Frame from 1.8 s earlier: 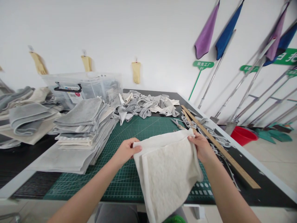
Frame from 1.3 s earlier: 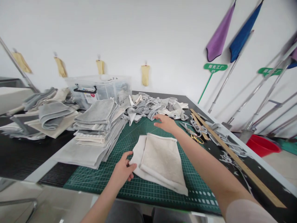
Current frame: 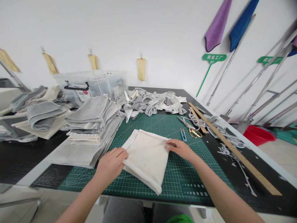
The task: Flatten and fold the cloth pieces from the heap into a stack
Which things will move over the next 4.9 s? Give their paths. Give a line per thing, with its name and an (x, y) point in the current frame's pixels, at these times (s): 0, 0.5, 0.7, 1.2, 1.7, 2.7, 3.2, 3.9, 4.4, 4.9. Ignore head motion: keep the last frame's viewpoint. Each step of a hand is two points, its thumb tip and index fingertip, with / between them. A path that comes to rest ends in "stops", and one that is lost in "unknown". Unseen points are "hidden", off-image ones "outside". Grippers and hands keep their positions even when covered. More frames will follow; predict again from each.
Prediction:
cream cloth piece: (146, 158) (143, 160) (142, 168) (148, 177) (144, 171) (143, 160) (147, 156) (155, 167) (154, 155) (154, 158)
left hand: (119, 160)/(126, 159) (116, 155)/(120, 150) (118, 151)/(122, 150) (124, 152)/(124, 145) (117, 144)/(116, 136) (123, 201)/(136, 174) (149, 170)/(152, 168) (125, 179)/(132, 177) (133, 145)/(133, 139) (136, 150)/(134, 139)
right hand: (169, 146)/(166, 144) (156, 141)/(153, 136) (161, 152)/(161, 152) (155, 150)/(158, 148) (159, 137)/(157, 140) (172, 152)/(162, 150) (158, 186)/(153, 165) (183, 178)/(178, 171) (174, 145)/(174, 138) (168, 154)/(166, 144)

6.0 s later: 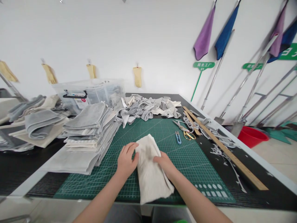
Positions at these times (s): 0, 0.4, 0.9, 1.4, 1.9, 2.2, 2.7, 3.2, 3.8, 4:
cream cloth piece: (152, 168) (153, 160) (151, 159) (147, 149) (126, 144) (127, 141) (128, 153) (124, 158) (112, 181) (111, 174)
left hand: (137, 152)/(139, 145) (159, 201)/(162, 174) (152, 173)/(160, 167) (138, 149)/(143, 144) (129, 127)/(133, 129) (135, 128)/(128, 131) (137, 137)/(135, 137) (136, 143)/(131, 143) (129, 157)/(128, 157) (121, 158)/(119, 158)
right hand: (154, 160)/(150, 155) (157, 154)/(149, 153) (155, 154)/(146, 154) (156, 151)/(150, 155) (152, 156)/(150, 160) (152, 154)/(151, 157) (137, 145)/(138, 126) (150, 141)/(146, 141) (141, 154)/(135, 154) (140, 153)/(136, 147)

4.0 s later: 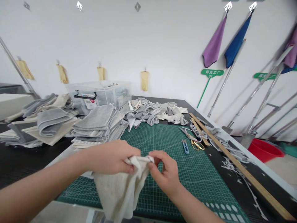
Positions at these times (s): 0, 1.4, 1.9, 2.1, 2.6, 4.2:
cream cloth piece: (123, 186) hidden (105, 112) (103, 114) hidden (98, 115)
right hand: (152, 163)/(149, 156) (155, 154)/(152, 155) (155, 155)/(151, 156) (155, 155)/(151, 156) (154, 156)/(150, 156) (155, 150)/(151, 150)

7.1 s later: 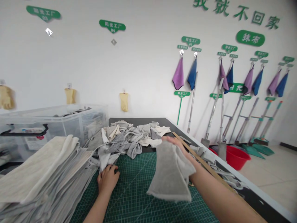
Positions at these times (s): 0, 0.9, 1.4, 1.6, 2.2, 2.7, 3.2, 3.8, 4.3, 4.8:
long grey cloth piece: hidden (132, 221) (143, 204) (142, 205) (143, 206) (147, 206) outside (141, 214) outside outside
left hand: (117, 172)/(117, 169) (120, 189)/(123, 188) outside/(129, 209) (117, 215)/(125, 209) (118, 211)/(123, 208) (124, 213)/(127, 211) (142, 197)/(139, 194) (118, 157)/(114, 153) unknown

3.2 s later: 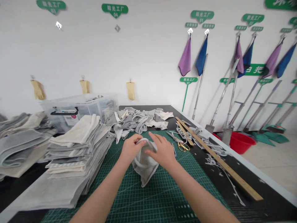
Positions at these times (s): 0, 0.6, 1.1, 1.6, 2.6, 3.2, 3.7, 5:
long grey cloth piece: (146, 162) (142, 143) (144, 147) (175, 159) (153, 165) (149, 169) (150, 182) (147, 177)
left hand: (144, 142)/(142, 142) (129, 114)/(127, 114) (132, 148)/(134, 143) unknown
right hand: (151, 148)/(151, 134) (170, 114)/(168, 113) (191, 99)/(188, 106) (189, 80)/(186, 84) (182, 200)/(178, 196) (190, 196)/(183, 188) (187, 190)/(178, 185) (160, 141)/(158, 138)

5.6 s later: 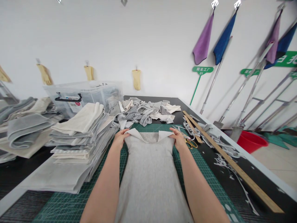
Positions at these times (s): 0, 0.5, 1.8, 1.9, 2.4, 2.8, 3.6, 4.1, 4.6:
left hand: (130, 135)/(129, 131) (126, 135)/(126, 133) (125, 133)/(123, 133) (124, 131)/(123, 131) (133, 133)/(133, 132) (131, 135)/(132, 134) (136, 152)/(137, 150) outside outside/(164, 222)
right hand: (169, 135)/(170, 130) (171, 138)/(173, 138) (170, 134)/(170, 135) (167, 135)/(168, 133) (160, 148)/(157, 144) (158, 155)/(156, 152) (215, 174)/(214, 162) outside/(178, 217) outside

